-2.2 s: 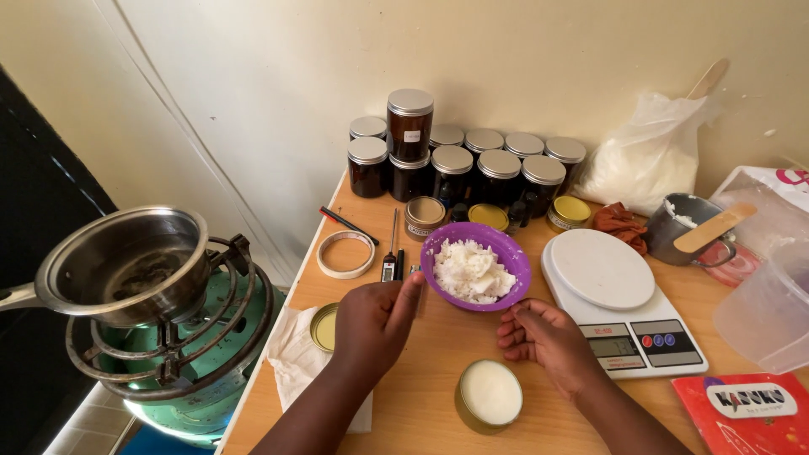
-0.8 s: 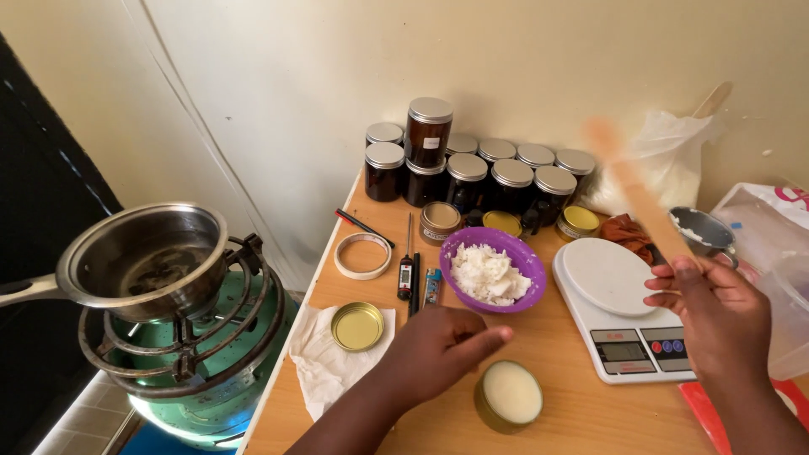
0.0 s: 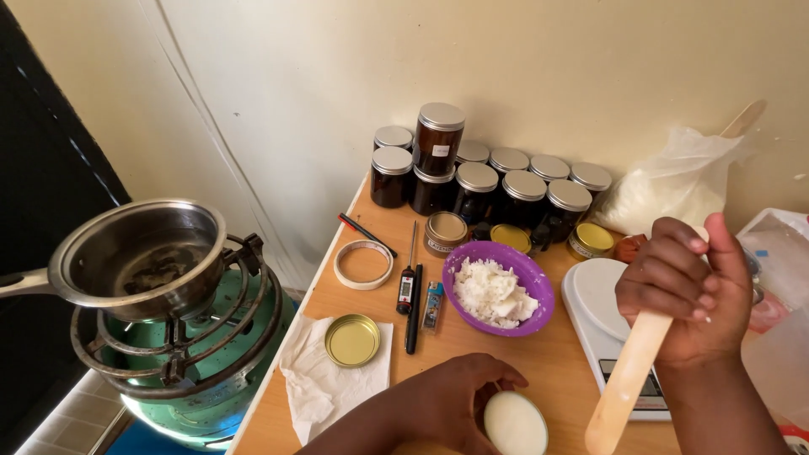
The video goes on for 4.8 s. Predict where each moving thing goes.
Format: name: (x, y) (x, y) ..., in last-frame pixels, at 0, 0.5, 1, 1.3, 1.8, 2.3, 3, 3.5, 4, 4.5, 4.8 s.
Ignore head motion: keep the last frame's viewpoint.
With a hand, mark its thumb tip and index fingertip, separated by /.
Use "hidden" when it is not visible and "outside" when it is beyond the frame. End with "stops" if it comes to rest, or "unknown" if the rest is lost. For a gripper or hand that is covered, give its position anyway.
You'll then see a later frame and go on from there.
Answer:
flat wooden spatula stick: (645, 344) (584, 381) (586, 362) (596, 366) (601, 333) (599, 324) (595, 331) (586, 335) (562, 349) (592, 332) (603, 329)
open gold tin of white wax: (513, 426) (514, 425) (514, 425) (514, 425) (514, 425) (519, 403) stops
left hand: outside/(521, 382) (503, 447)/(519, 365) (479, 348)/(484, 326) (478, 338)/(482, 326) (494, 448)/(500, 376) (512, 444)/(521, 369) (511, 444)/(524, 380) (510, 446)/(524, 380) (508, 447)/(524, 380) (509, 446)/(523, 383) (511, 448)/(517, 392)
right hand: (712, 217)/(704, 252) (548, 302)/(551, 325) (585, 254)/(584, 277) (585, 262)/(584, 269) (648, 233)/(625, 249) (672, 239)/(645, 255) (671, 250)/(649, 265) (647, 258)/(628, 274) (609, 277)/(597, 288) (647, 262)/(643, 269) (697, 246)/(662, 270)

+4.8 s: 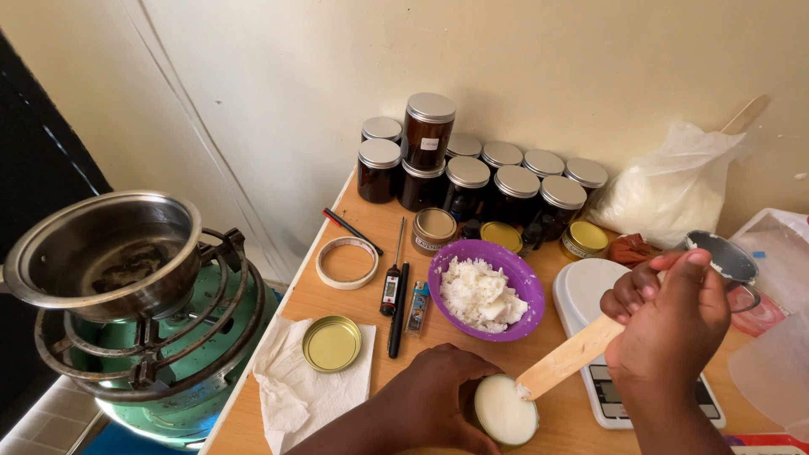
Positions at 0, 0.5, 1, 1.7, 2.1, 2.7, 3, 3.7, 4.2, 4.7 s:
flat wooden spatula stick: (598, 334) (588, 334) (567, 344) (558, 345) (601, 335) (568, 347) (539, 363) (599, 333) (566, 344) (553, 350)
right hand: (699, 247)/(661, 272) (670, 253)/(645, 272) (629, 266)/(612, 280) (600, 278)/(601, 283) (679, 247)/(649, 267) (623, 266)/(601, 281) (580, 286)/(568, 296) (688, 250)/(656, 271) (623, 269)/(605, 284) (612, 269)/(596, 284)

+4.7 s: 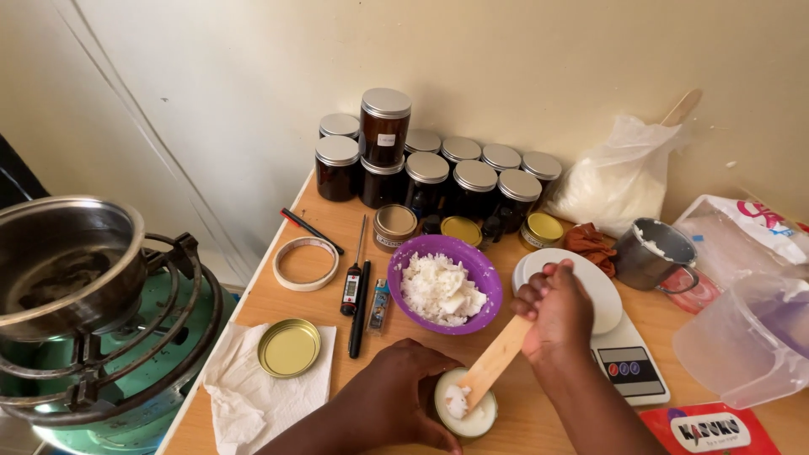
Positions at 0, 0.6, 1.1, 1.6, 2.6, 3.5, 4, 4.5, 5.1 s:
flat wooden spatula stick: (511, 340) (553, 321) (533, 330) (529, 332) (547, 335) (555, 322) (547, 319) (522, 326) (552, 320)
left hand: outside/(467, 391) outside/(473, 376) outside/(470, 388) outside/(466, 363) outside/(484, 380) outside/(468, 349) outside/(460, 354) outside/(461, 353) outside/(455, 363)
right hand: (564, 258)/(549, 273) (626, 232)/(598, 257) (584, 252)/(567, 268) (596, 240)/(569, 267) (624, 250)/(585, 278) (645, 239)/(604, 266) (638, 242)/(604, 267) (581, 259)/(565, 273) (641, 242)/(606, 269)

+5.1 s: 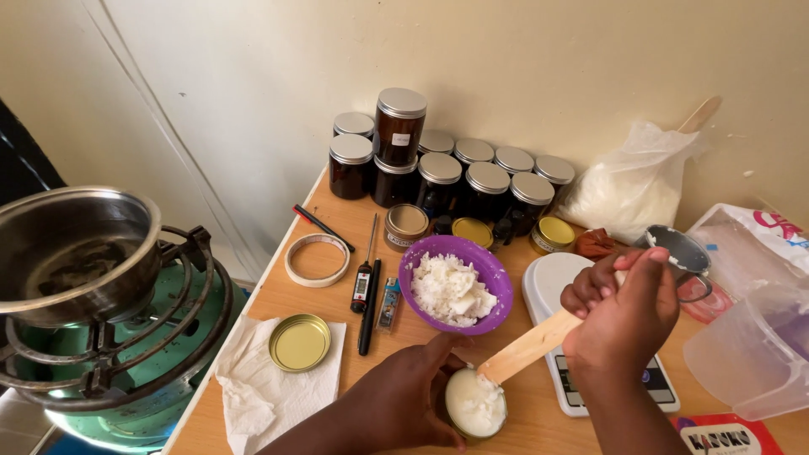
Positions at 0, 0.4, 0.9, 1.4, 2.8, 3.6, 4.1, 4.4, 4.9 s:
flat wooden spatula stick: (564, 322) (559, 321) (535, 328) (530, 328) (517, 330) (567, 322) (549, 318) (527, 328) (561, 319)
left hand: outside/(464, 362) outside/(465, 363) outside/(476, 348) (458, 448)/(485, 360) outside/(474, 377) (463, 447)/(467, 350) (465, 451)/(473, 370) (462, 451)/(473, 372) (453, 432)/(469, 347)
right hand: (656, 246)/(620, 273) (651, 250)/(615, 271) (597, 264)/(579, 278) (590, 256)/(573, 273) (580, 266)/(562, 282) (668, 252)/(623, 278) (628, 257)/(603, 271) (584, 271)/(568, 281) (649, 244)/(616, 270)

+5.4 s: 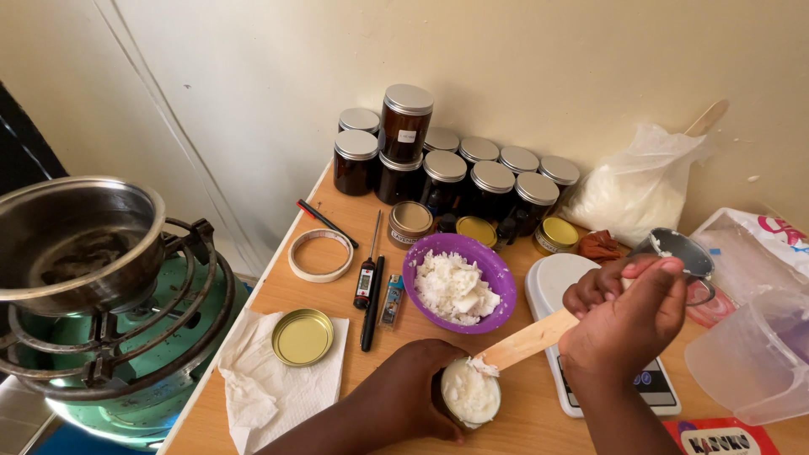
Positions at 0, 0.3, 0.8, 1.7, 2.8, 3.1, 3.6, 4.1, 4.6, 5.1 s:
flat wooden spatula stick: (568, 320) (551, 316) (566, 296) (586, 262) (577, 272) (583, 262) (570, 264) (630, 246) (595, 271) (525, 246)
open gold tin of white wax: (469, 393) (469, 394) (481, 379) (463, 229) (477, 226) (481, 223) (482, 223) (464, 190) (447, 394) (440, 409)
left hand: (461, 448)/(473, 371) (458, 448)/(475, 369) (490, 433)/(483, 353) (427, 238)/(472, 200) (441, 237)/(491, 204) (442, 235)/(494, 205) (445, 234)/(496, 203) (489, 241)/(463, 182) (440, 445)/(444, 378) outside/(451, 368)
right hand: (675, 258)/(629, 280) (641, 255)/(610, 276) (625, 234)/(618, 224) (608, 263)/(599, 260) (582, 271)/(580, 265) (596, 266)/(596, 261) (586, 268)/(583, 261) (690, 229)/(657, 232) (654, 257)/(639, 254) (564, 234)/(556, 234)

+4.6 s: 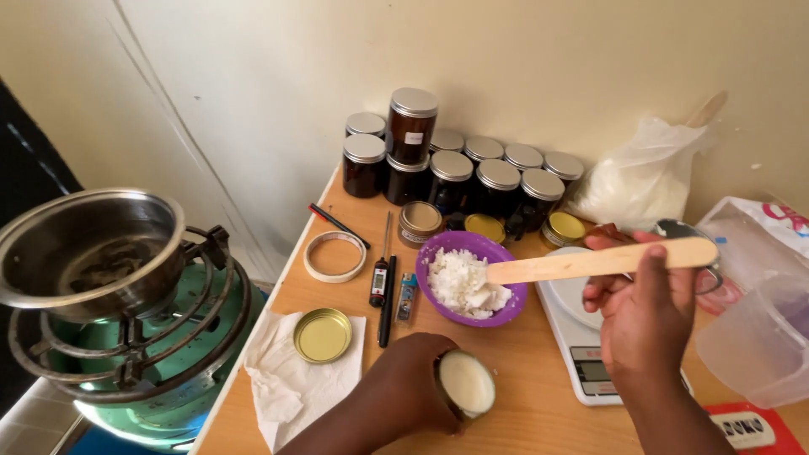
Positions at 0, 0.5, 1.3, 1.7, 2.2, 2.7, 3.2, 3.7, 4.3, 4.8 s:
flat wooden spatula stick: (602, 262) (534, 241) (516, 260) (516, 260) (516, 260) (523, 260) (518, 253) (541, 247) (572, 252) (542, 254)
open gold tin of white wax: (464, 385) (459, 399) stops
left hand: (460, 434)/(460, 371) (451, 450)/(466, 361) (448, 316)/(440, 343) (444, 314)/(438, 342) (441, 312)/(434, 344) (441, 310)/(429, 345) (467, 349)/(452, 348) (441, 323)/(437, 331) (433, 317)/(432, 326) (439, 279)/(437, 268)
right hand: (658, 247)/(644, 245) (570, 228)/(563, 229) (497, 378)/(493, 373) (519, 299)/(512, 292) (489, 269)/(490, 263) (568, 253)/(563, 258) (552, 252)/(547, 270) (567, 231)/(568, 250) (615, 238)/(586, 251) (558, 246)/(551, 215)

